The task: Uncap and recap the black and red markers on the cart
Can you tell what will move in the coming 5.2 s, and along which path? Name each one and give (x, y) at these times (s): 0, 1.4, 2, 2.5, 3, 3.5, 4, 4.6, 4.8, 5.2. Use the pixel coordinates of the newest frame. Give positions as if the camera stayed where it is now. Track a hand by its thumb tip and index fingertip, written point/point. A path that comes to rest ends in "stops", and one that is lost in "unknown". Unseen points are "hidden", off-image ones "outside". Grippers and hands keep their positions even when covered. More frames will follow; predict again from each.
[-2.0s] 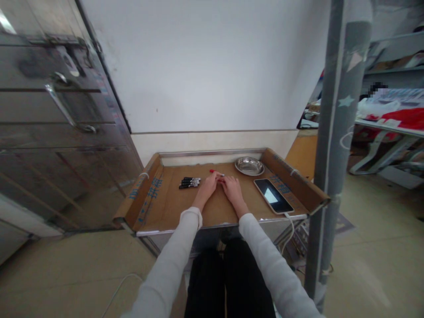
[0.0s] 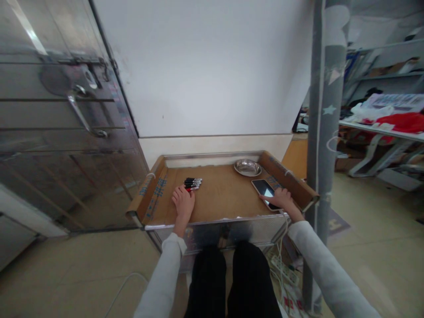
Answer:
red marker: (190, 189) (214, 177) stops
black marker: (193, 185) (193, 185) (193, 185) (193, 185) (193, 185) (198, 192) (215, 181) stops
left hand: (190, 192)/(184, 188) (211, 174)/(209, 167) (209, 183)/(213, 182) (214, 188)/(217, 187) (207, 183)/(208, 180) (194, 195)/(194, 194) (215, 180)/(216, 175) (209, 188)/(211, 187) (208, 187)/(212, 185) (213, 190)/(214, 190)
right hand: (259, 195)/(277, 190) (221, 184)/(217, 183) (217, 189)/(213, 182) (219, 188)/(217, 190) (223, 184)/(219, 183) (213, 187)/(209, 188) (216, 184)/(215, 184) (221, 185)/(219, 182) (215, 188)/(212, 186) (218, 190)/(215, 190)

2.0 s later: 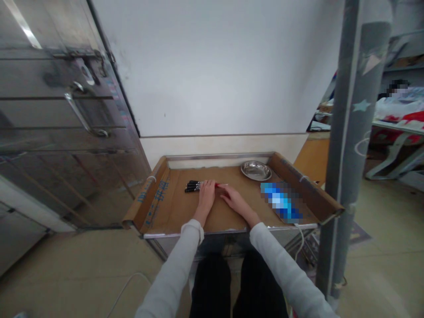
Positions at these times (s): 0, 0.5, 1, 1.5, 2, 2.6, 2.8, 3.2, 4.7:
black marker: (192, 190) (192, 190) (192, 190) (202, 198) (221, 188) (219, 191) (217, 190) (220, 189) hidden
black marker: (193, 186) (193, 186) (193, 186) (193, 186) (193, 186) (193, 186) (193, 186) (193, 186) (221, 187)
left hand: (214, 187)/(218, 186) (220, 193)/(222, 192) (212, 187)/(212, 184) (197, 200)/(198, 199) (221, 186)/(221, 180) (214, 193)/(217, 192) (212, 192)/(217, 189) (219, 195)/(219, 195) (220, 184)/(220, 177)
right hand: (222, 194)/(218, 187) (225, 193)/(222, 195) (230, 188)/(224, 188) (218, 192)/(214, 193) (222, 189)/(221, 189) (227, 190)/(225, 187) (220, 194)/(217, 191) (224, 195)/(220, 195) (226, 193)/(223, 191)

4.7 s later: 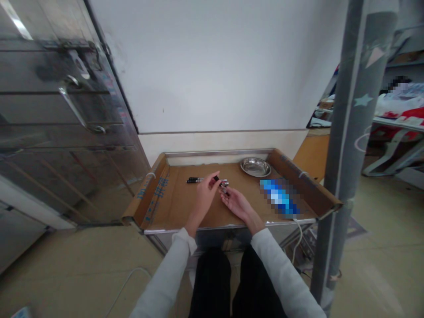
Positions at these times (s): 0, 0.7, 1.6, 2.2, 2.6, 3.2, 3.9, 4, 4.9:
black marker: (194, 181) (194, 181) (194, 181) (196, 183) (208, 194) (210, 184) (218, 190) stops
left hand: (219, 181)/(219, 174) (214, 192)/(217, 189) (214, 193)/(217, 193) (194, 187)/(195, 183) (209, 195)/(210, 190) (202, 180)/(200, 176) (213, 195)/(217, 190) (216, 197)/(219, 191) (197, 185)/(198, 184)
right hand: (225, 189)/(223, 188) (220, 190)/(217, 189) (223, 192)/(224, 193) (229, 192)/(225, 191) (214, 188)/(211, 189) (222, 189)/(220, 186) (223, 194)/(219, 191) (224, 195)/(219, 191) (227, 190)/(225, 189)

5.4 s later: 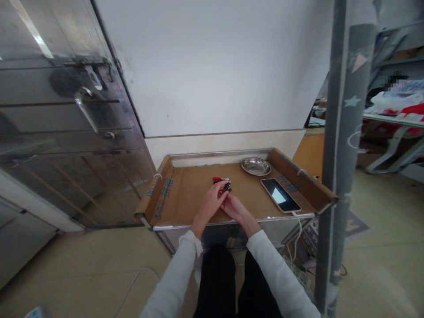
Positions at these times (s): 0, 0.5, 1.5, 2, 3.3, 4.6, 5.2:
left hand: (226, 191)/(227, 181) (215, 184)/(209, 178) (226, 193)/(228, 187) (224, 195)/(225, 195) (203, 190)/(207, 188) (221, 187)/(222, 185) (221, 188)/(223, 187)
right hand: (221, 191)/(219, 191) (224, 192)/(222, 189) (231, 192)/(229, 188) (232, 191)/(231, 189) (242, 185)/(240, 182) (229, 188)/(226, 186) (231, 189)/(227, 186)

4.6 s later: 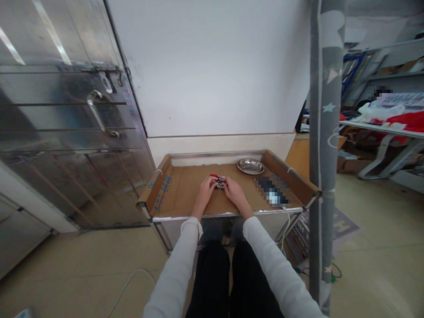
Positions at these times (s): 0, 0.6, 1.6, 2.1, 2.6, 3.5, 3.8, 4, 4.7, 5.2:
black marker: (219, 184) (219, 184) (219, 188) (220, 184) (199, 182) stops
left hand: (217, 183)/(218, 180) (217, 183)/(219, 182) (223, 190)/(222, 187) (220, 184)/(220, 183) (205, 181)/(206, 180) (216, 188)/(217, 187) (217, 188)/(218, 187) (217, 186)/(220, 186) (218, 185)/(222, 182) (218, 187)/(223, 180)

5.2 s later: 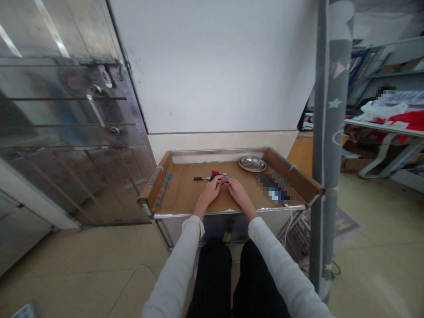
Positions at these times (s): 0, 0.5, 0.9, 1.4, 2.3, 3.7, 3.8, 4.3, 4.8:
black marker: (220, 179) (220, 179) (220, 179) (220, 179) (220, 180) (221, 181) (221, 180) (222, 180) (221, 187)
black marker: (222, 180) (218, 186) (220, 182) (201, 180) (198, 180) stops
left hand: (220, 184)/(225, 177) (223, 188)/(222, 186) (222, 185)/(222, 184) (207, 181)/(207, 180) (217, 184)/(217, 184) (220, 182)/(220, 182) (220, 182)/(220, 182) (221, 183)/(223, 180) (221, 187)/(219, 186)
right hand: (227, 184)/(223, 183) (235, 182)/(234, 182) (226, 183)/(223, 181) (226, 182)/(223, 179) (223, 187)/(225, 186) (225, 185)/(222, 183) (226, 184)/(222, 182) (225, 185)/(223, 183) (234, 184)/(233, 183)

